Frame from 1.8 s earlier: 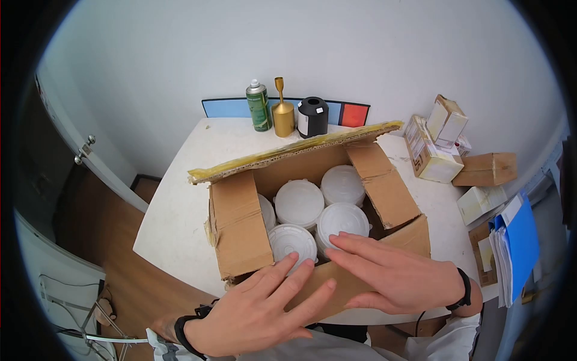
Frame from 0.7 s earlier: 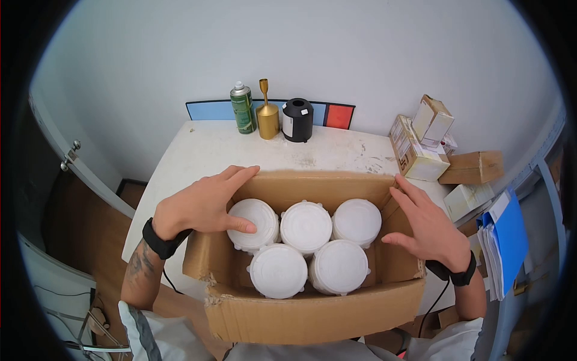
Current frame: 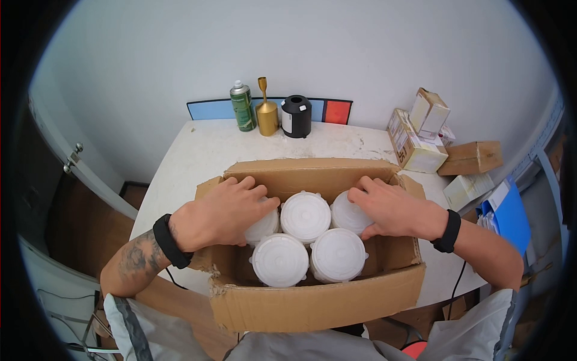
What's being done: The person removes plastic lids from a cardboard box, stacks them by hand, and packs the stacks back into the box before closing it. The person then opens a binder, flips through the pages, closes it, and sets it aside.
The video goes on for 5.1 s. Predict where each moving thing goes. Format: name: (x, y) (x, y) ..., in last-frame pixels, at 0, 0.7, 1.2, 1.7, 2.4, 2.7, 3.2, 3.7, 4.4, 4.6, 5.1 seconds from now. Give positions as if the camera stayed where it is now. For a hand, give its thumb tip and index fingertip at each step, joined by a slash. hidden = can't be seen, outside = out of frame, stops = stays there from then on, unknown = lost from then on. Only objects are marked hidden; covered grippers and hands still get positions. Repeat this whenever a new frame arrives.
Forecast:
translucent plastic lid: (258, 219) (282, 124) hidden hidden hidden hidden hidden hidden hidden hidden hidden
translucent plastic lid: (353, 211) (368, 119) hidden hidden hidden hidden hidden hidden hidden hidden hidden
translucent plastic lid: (280, 260) (280, 260) (284, 261) (288, 245) (265, 148) stops
translucent plastic lid: (339, 255) (339, 255) (338, 250) (353, 224) hidden hidden hidden hidden hidden hidden hidden
translucent plastic lid: (306, 216) (306, 216) (306, 216) (306, 216) (307, 217) (312, 218) (313, 130) hidden hidden hidden hidden
translucent plastic lid: hidden hidden hidden (334, 256) (332, 258) (336, 258) (372, 170) (348, 132) hidden hidden hidden
translucent plastic lid: hidden hidden hidden hidden (280, 262) (280, 262) (280, 262) (281, 262) (321, 175) hidden hidden
translucent plastic lid: hidden hidden hidden hidden hidden hidden (337, 258) (337, 258) (340, 259) (352, 228) hidden
left hand: (239, 240)/(274, 201) (266, 150)/(290, 95) (266, 276)/(300, 247) (256, 261)/(299, 216) (302, 244)/(316, 206) (309, 240)/(324, 200) (314, 163)/(313, 110) (289, 276)/(288, 253) (289, 142)/(281, 116) (272, 211)/(272, 189) (249, 223)/(259, 206)
right hand: (367, 237)/(357, 201) (373, 148)/(381, 111) (339, 271)/(349, 228) (355, 249)/(361, 206) (323, 276)/(349, 240) (322, 277)/(342, 236) (356, 173)/(392, 159) (336, 149)/(358, 136) (348, 254)/(346, 235) (365, 227)/(370, 213) (349, 154)/(369, 153)

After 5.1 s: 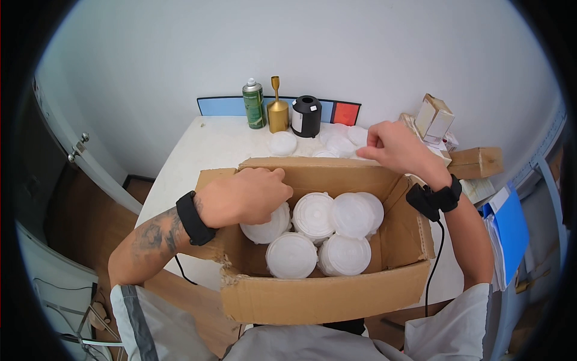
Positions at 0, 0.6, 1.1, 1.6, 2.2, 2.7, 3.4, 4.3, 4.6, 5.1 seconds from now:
translucent plastic lid: (266, 219) (313, 132) (302, 143) hidden hidden hidden hidden hidden hidden hidden
translucent plastic lid: (352, 215) (354, 249) (358, 245) hidden hidden hidden hidden hidden hidden hidden
translucent plastic lid: (316, 215) (316, 215) (318, 219) (320, 219) (335, 142) (317, 135) hidden hidden hidden hidden
translucent plastic lid: hidden hidden hidden (364, 213) (360, 212) (372, 180) hidden hidden hidden hidden
translucent plastic lid: hidden hidden hidden hidden (316, 216) (316, 216) (315, 216) (335, 133) hidden hidden
translucent plastic lid: hidden hidden hidden hidden (295, 255) (295, 255) (295, 255) (295, 256) (296, 255) (334, 159)
left hand: (263, 215)/(273, 199) (304, 136)/(287, 125) (316, 220)/(317, 196) (319, 215)/(316, 192) (309, 137)/(288, 126) (266, 218)/(275, 202) (269, 191)/(275, 174) (288, 254)/(293, 231) (293, 249)/(291, 232) (305, 144)/(288, 128)
right hand: (361, 152)/(380, 152) (364, 233)/(360, 207) (369, 240)/(373, 217) (356, 171)/(377, 168) (371, 210)/(381, 198) (382, 178)/(394, 175) (328, 211)/(345, 208) (355, 136)/(366, 151) (364, 201)/(383, 193) (370, 213)/(383, 202)

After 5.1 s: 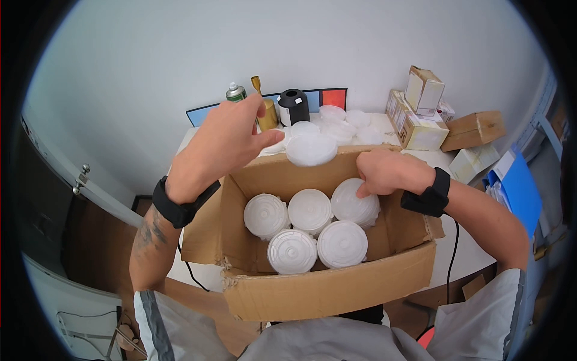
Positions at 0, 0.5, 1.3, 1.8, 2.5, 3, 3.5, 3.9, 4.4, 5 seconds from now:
translucent plastic lid: (292, 251) (290, 254) (310, 120) hidden hidden hidden hidden hidden hidden hidden
translucent plastic lid: (343, 243) (343, 243) (342, 243) (327, 183) hidden hidden hidden hidden hidden hidden
translucent plastic lid: hidden hidden (293, 251) (293, 251) (293, 251) (295, 252) (292, 253) (327, 125) hidden hidden
left hand: (280, 139)/(262, 126) (289, 249)/(285, 230) (271, 159)/(252, 152) (258, 215)/(270, 201) (261, 202)/(250, 184) (292, 244)/(284, 227) (292, 258)/(286, 241) (285, 147)/(268, 131) (290, 252)/(283, 233) (289, 245)/(293, 230)
right hand: (365, 198)/(378, 185) (361, 193)/(369, 181) (348, 237)/(356, 221) (338, 171)/(356, 171) (351, 239)/(354, 219) (361, 230)/(367, 213) (358, 197)/(377, 193) (367, 203)/(377, 187) (370, 201)/(378, 192) (344, 243)/(361, 224)

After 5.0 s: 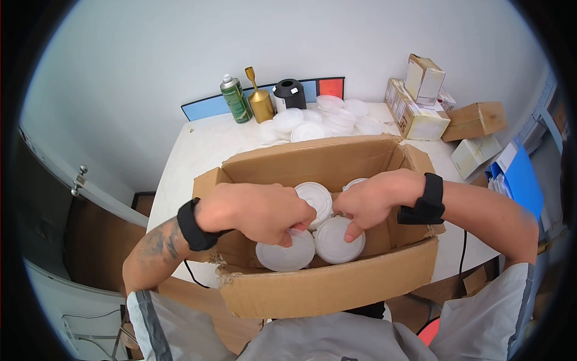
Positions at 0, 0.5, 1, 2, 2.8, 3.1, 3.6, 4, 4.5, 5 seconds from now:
translucent plastic lid: (339, 239) (338, 241) (314, 131) hidden hidden hidden hidden hidden hidden hidden
translucent plastic lid: (311, 203) (311, 203) (308, 211) (309, 214) (316, 210) (315, 209) (293, 105) hidden hidden hidden
translucent plastic lid: hidden hidden (360, 200) (358, 201) (368, 208) (371, 210) (350, 137) hidden hidden hidden
left hand: (286, 241)/(290, 226) (295, 196)/(290, 176) (306, 216)/(315, 187) (306, 210)/(313, 189) (306, 231)/(314, 192) (313, 228)/(314, 202) (289, 104)/(270, 87) (272, 213)/(283, 197) (271, 198)/(274, 195) (261, 212)/(268, 197)
right hand: (343, 238)/(361, 218) (344, 240)/(346, 218) (357, 130)/(375, 126) (368, 199)/(379, 181) (360, 203)/(385, 190) (362, 211)/(380, 196) (371, 147)/(388, 135) (339, 194)/(355, 185) (346, 215)/(347, 205) (359, 211)/(348, 195)

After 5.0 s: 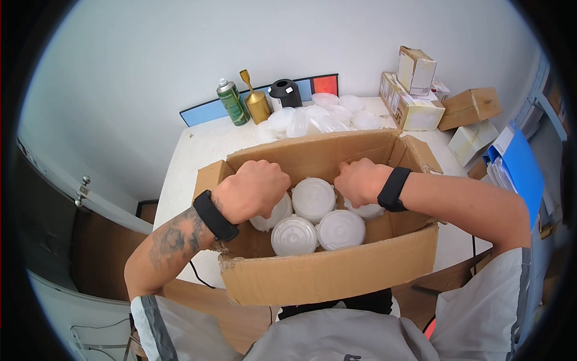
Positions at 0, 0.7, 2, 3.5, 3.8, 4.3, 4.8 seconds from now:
translucent plastic lid: (271, 209) (305, 204) hidden hidden hidden hidden hidden
translucent plastic lid: (364, 200) (406, 211) hidden hidden hidden hidden hidden
translucent plastic lid: (294, 237) (294, 237) (330, 245) (262, 115) (220, 127) stops
translucent plastic lid: (341, 230) (341, 230) (374, 249) hidden hidden hidden hidden
translucent plastic lid: hidden hidden hidden (404, 207) (403, 214) (403, 220) (405, 219)
left hand: (261, 208)/(267, 193) (287, 217)/(293, 204) (331, 246)/(327, 223) (349, 214)/(366, 199) (345, 206)/(365, 196) (354, 217)/(361, 198) (178, 100)/(174, 97)
right hand: (358, 202)/(346, 187) (408, 192)/(398, 181) (379, 237)/(391, 222) (397, 181)/(401, 173) (402, 213)/(400, 207) (400, 218)/(393, 197) (398, 217)/(391, 198)

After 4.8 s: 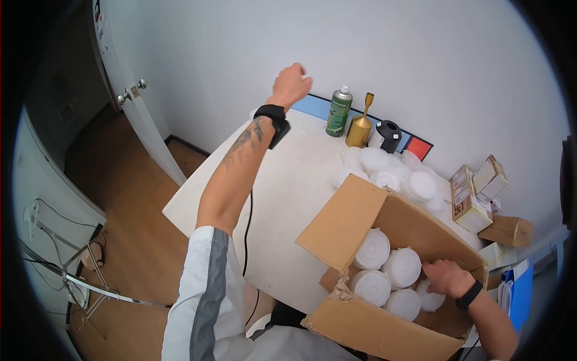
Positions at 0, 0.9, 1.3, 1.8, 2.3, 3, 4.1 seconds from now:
translucent plastic lid: (340, 133) (317, 123) hidden hidden hidden hidden hidden
translucent plastic lid: (430, 294) (426, 306) (429, 292) (452, 214) stops
translucent plastic lid: hidden hidden hidden (443, 298) (435, 302) (439, 306) (497, 233)
left hand: (307, 79)/(302, 72) (323, 124)/(316, 120) (456, 188)/(457, 174) (405, 285)/(430, 276) (407, 285)/(430, 274) (431, 276)/(445, 265) (417, 266)/(421, 260)
right hand: (429, 291)/(431, 274) (439, 299)/(436, 287) (448, 293)/(453, 274) (482, 250)/(493, 242) (437, 311)/(434, 296) (442, 301)/(440, 286) (507, 235)/(514, 239)

